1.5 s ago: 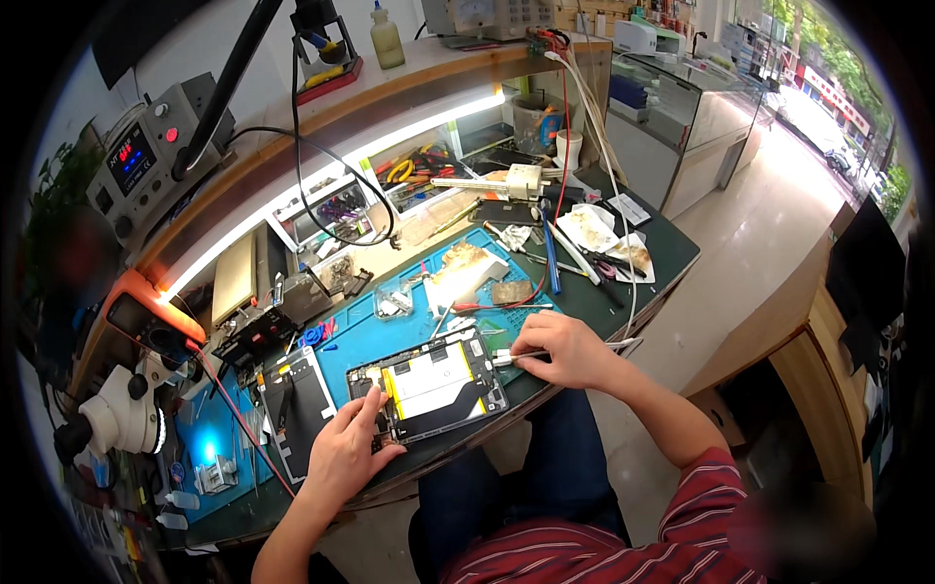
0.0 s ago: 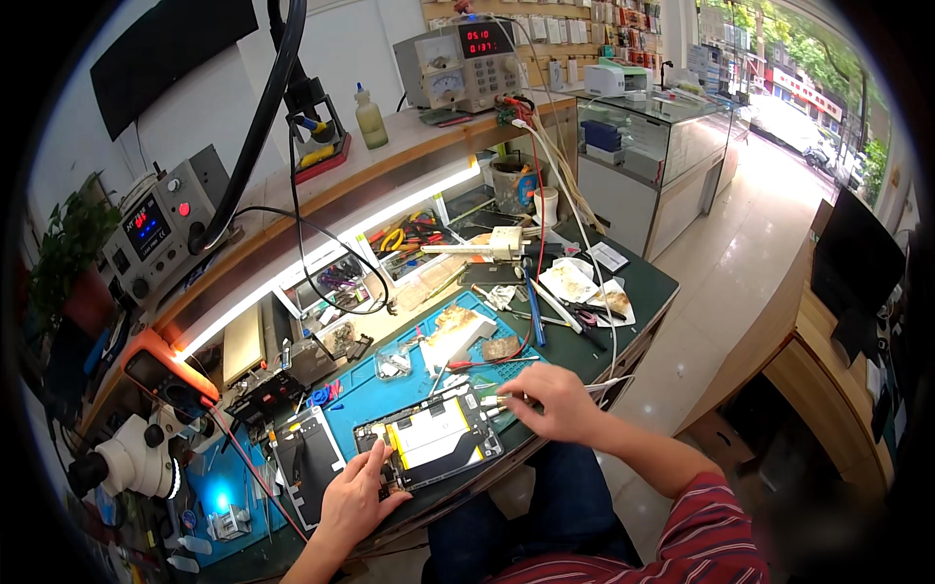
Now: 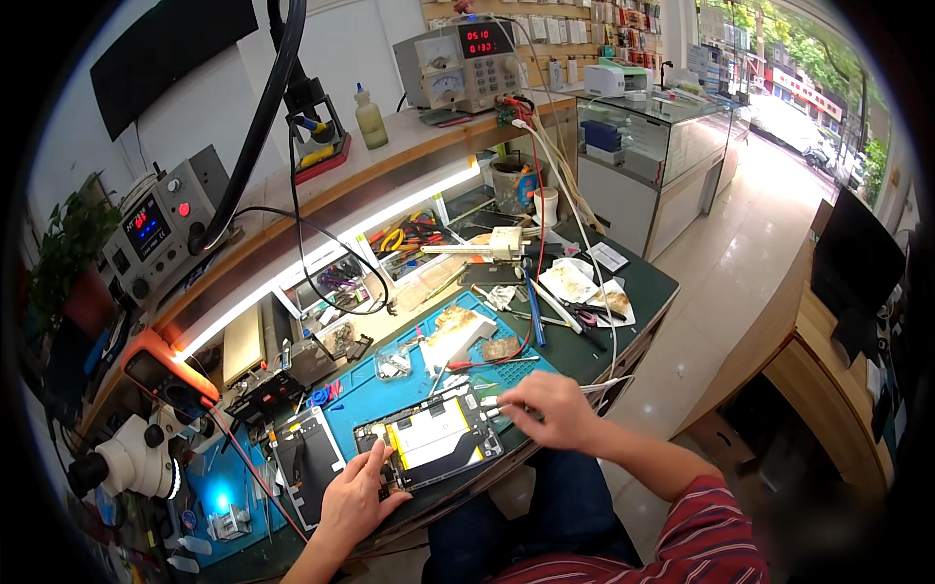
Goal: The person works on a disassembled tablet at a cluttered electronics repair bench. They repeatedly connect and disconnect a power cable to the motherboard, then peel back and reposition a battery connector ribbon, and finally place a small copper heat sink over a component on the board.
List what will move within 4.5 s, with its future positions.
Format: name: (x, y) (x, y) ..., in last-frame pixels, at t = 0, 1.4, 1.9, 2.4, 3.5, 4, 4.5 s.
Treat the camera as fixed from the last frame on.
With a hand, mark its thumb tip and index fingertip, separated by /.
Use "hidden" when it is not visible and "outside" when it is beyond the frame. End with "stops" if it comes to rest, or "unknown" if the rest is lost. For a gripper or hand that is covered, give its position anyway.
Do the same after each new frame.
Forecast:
white multi-head charging cable: (602, 384) (564, 390) stops
right hand: (505, 412)/(504, 402) (504, 441)/(506, 439) (503, 441)/(506, 439) unknown

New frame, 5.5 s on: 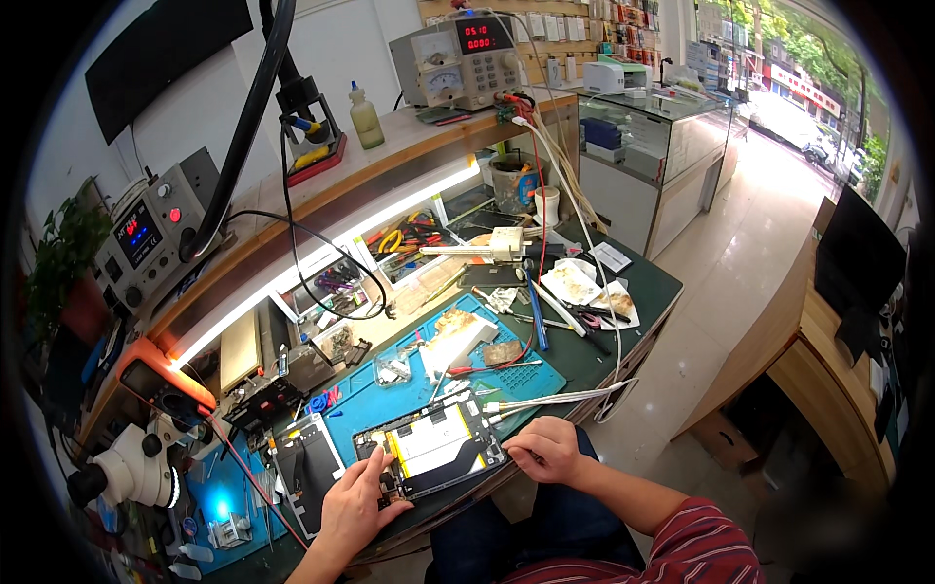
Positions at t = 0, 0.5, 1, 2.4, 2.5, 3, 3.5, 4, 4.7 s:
left hand: (409, 507)/(377, 446) (409, 507)/(379, 448) (411, 507)/(380, 451) (589, 576)/(597, 544) (556, 563)/(557, 536) outside/(499, 558) (477, 580)/(497, 554) (475, 580)/(490, 554) (472, 574)/(486, 552)

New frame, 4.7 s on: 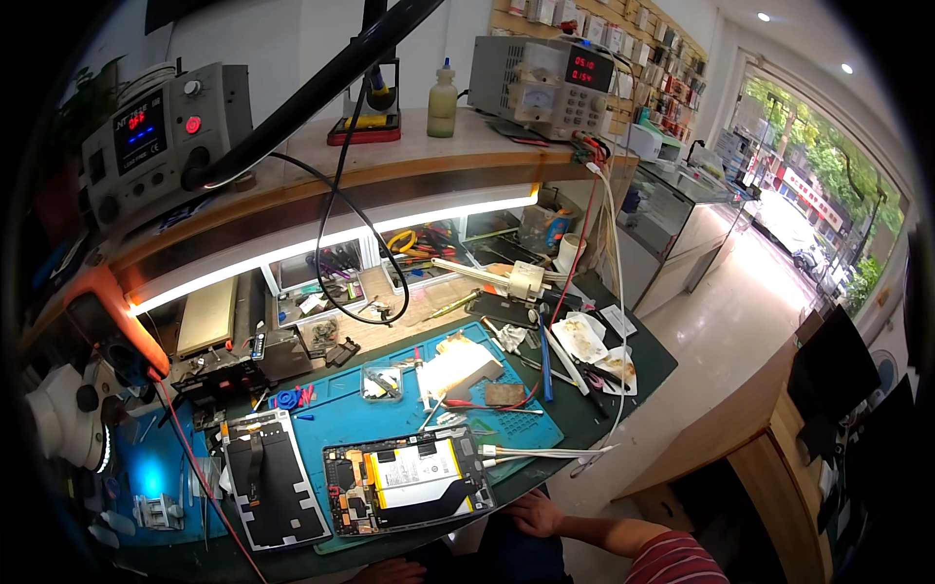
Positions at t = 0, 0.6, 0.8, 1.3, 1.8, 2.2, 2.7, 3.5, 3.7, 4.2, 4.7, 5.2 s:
white multi-head charging cable: (546, 453) (546, 453) (546, 453) (546, 453) (546, 453) (546, 453) (546, 453) (546, 453) (546, 453) (546, 453) (546, 453) (572, 454)
left hand: outside/(422, 579) outside/(423, 578) outside/(423, 578) outside/(423, 578) outside/(431, 581) outside/(432, 580) outside/(432, 581) outside/(433, 583) outside (471, 536)/(426, 484) stops
right hand: (515, 521)/(500, 511) (515, 522)/(500, 512) (515, 522)/(500, 512) (515, 522)/(500, 513) (525, 523)/(517, 514) (525, 521)/(517, 513) (436, 550)/(422, 498) outside outside/(467, 575) (456, 531)/(448, 479) (445, 533)/(440, 474) (477, 489)/(471, 454)

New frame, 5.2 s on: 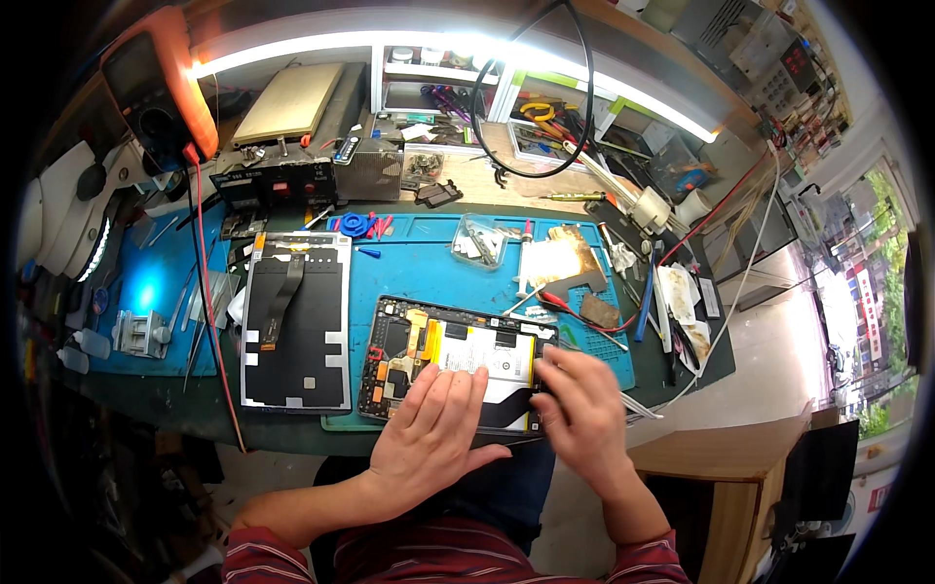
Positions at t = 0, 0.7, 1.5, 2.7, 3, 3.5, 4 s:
white multi-head charging cable: (637, 407) (597, 357) (654, 414) (656, 412) (655, 413) (651, 414) (587, 389)
left hand: (501, 450)/(476, 373) (498, 443)/(479, 371) (495, 436)/(469, 370) (497, 436)/(471, 378) (491, 433)/(471, 379) (487, 438)/(475, 399) (410, 432)/(412, 405)
right hand: (530, 404)/(544, 363) (591, 371)/(598, 357) (564, 383)/(560, 368) (576, 386)/(563, 372) (566, 383)/(561, 369) (569, 397)/(560, 369) (583, 405)/(590, 384)

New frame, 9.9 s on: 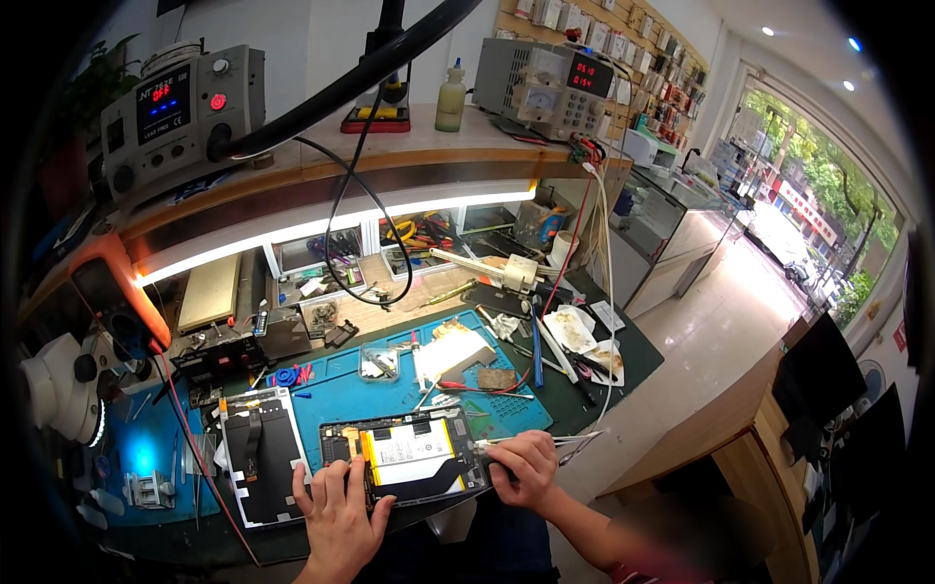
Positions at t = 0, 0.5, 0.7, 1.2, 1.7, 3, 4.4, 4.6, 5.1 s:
right hand: (494, 461)/(490, 450) (494, 460)/(489, 448) (494, 460)/(489, 448) (494, 460)/(489, 449) (493, 460)/(489, 449) (494, 461)/(489, 449) (476, 491)/(471, 466) (465, 500)/(459, 480) (469, 497)/(460, 482)

